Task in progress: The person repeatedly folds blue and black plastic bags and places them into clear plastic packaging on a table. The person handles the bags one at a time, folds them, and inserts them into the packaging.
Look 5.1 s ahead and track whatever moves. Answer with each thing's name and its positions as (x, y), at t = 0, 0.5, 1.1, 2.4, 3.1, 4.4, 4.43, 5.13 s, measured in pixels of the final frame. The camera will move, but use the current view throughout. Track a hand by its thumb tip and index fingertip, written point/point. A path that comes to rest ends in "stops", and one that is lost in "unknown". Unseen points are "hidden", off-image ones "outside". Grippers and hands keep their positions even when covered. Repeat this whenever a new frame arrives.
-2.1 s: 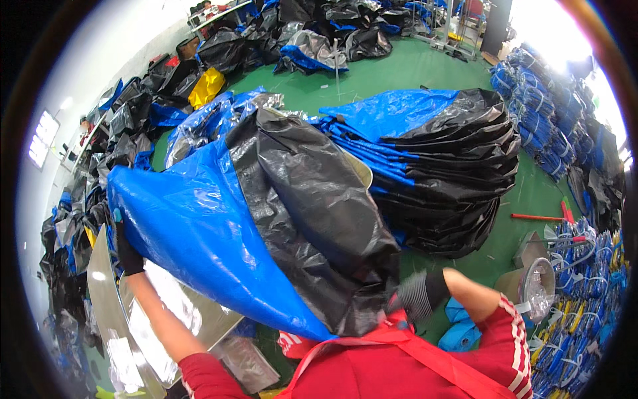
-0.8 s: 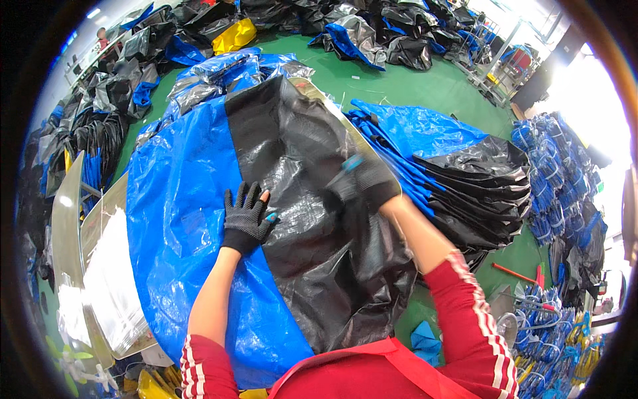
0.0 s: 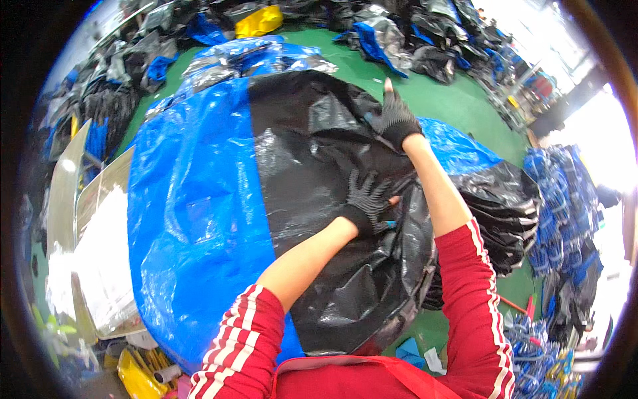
blue and black plastic bag: (274, 214) (250, 235) (244, 264) (284, 270) (309, 260) (272, 249) (270, 250) (259, 250)
left hand: (393, 225)/(399, 198) (312, 211)/(309, 179) (193, 270)/(182, 253) (192, 233)/(179, 215) (388, 210)/(391, 177) (339, 269)/(342, 249) (330, 267)/(333, 251) (139, 312)/(147, 312)
right hand: (369, 114)/(390, 83) (339, 231)/(323, 209) (382, 274)/(361, 263) (351, 223)/(349, 188) (411, 169)/(418, 160) (324, 196)/(328, 189) (321, 198)/(325, 189) (350, 182)/(358, 178)

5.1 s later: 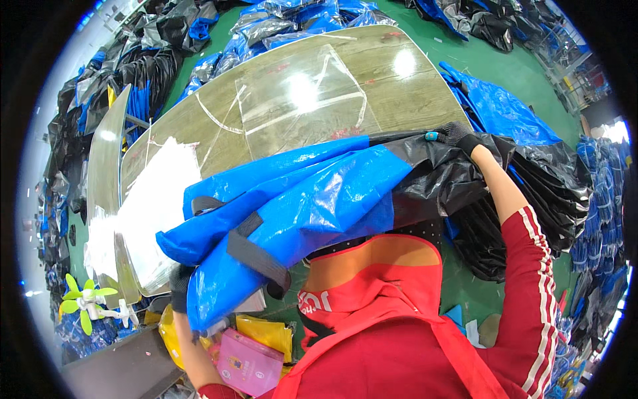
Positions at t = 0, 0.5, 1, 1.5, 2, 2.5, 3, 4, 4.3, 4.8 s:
blue and black plastic bag: (334, 198) (344, 200) (363, 191) (370, 185) (369, 187) (323, 197) (313, 205) (307, 212) (303, 217) (371, 180)
left hand: (192, 266)/(200, 265) (192, 232)/(191, 243) (271, 203)/(259, 173) (396, 195)/(390, 155) (430, 190)/(428, 149) (383, 247)/(390, 229) (339, 199)/(333, 162) (206, 255)/(212, 248) (201, 253)/(208, 232) (407, 156)/(401, 130)
right hand: (427, 136)/(432, 133) (430, 138)/(436, 136) (437, 133)/(433, 118) (438, 170)/(434, 148) (500, 159)/(496, 160) (369, 213)/(365, 177) (365, 235)/(359, 192) (288, 206)/(278, 181) (317, 225)/(309, 200) (339, 250)/(331, 223)

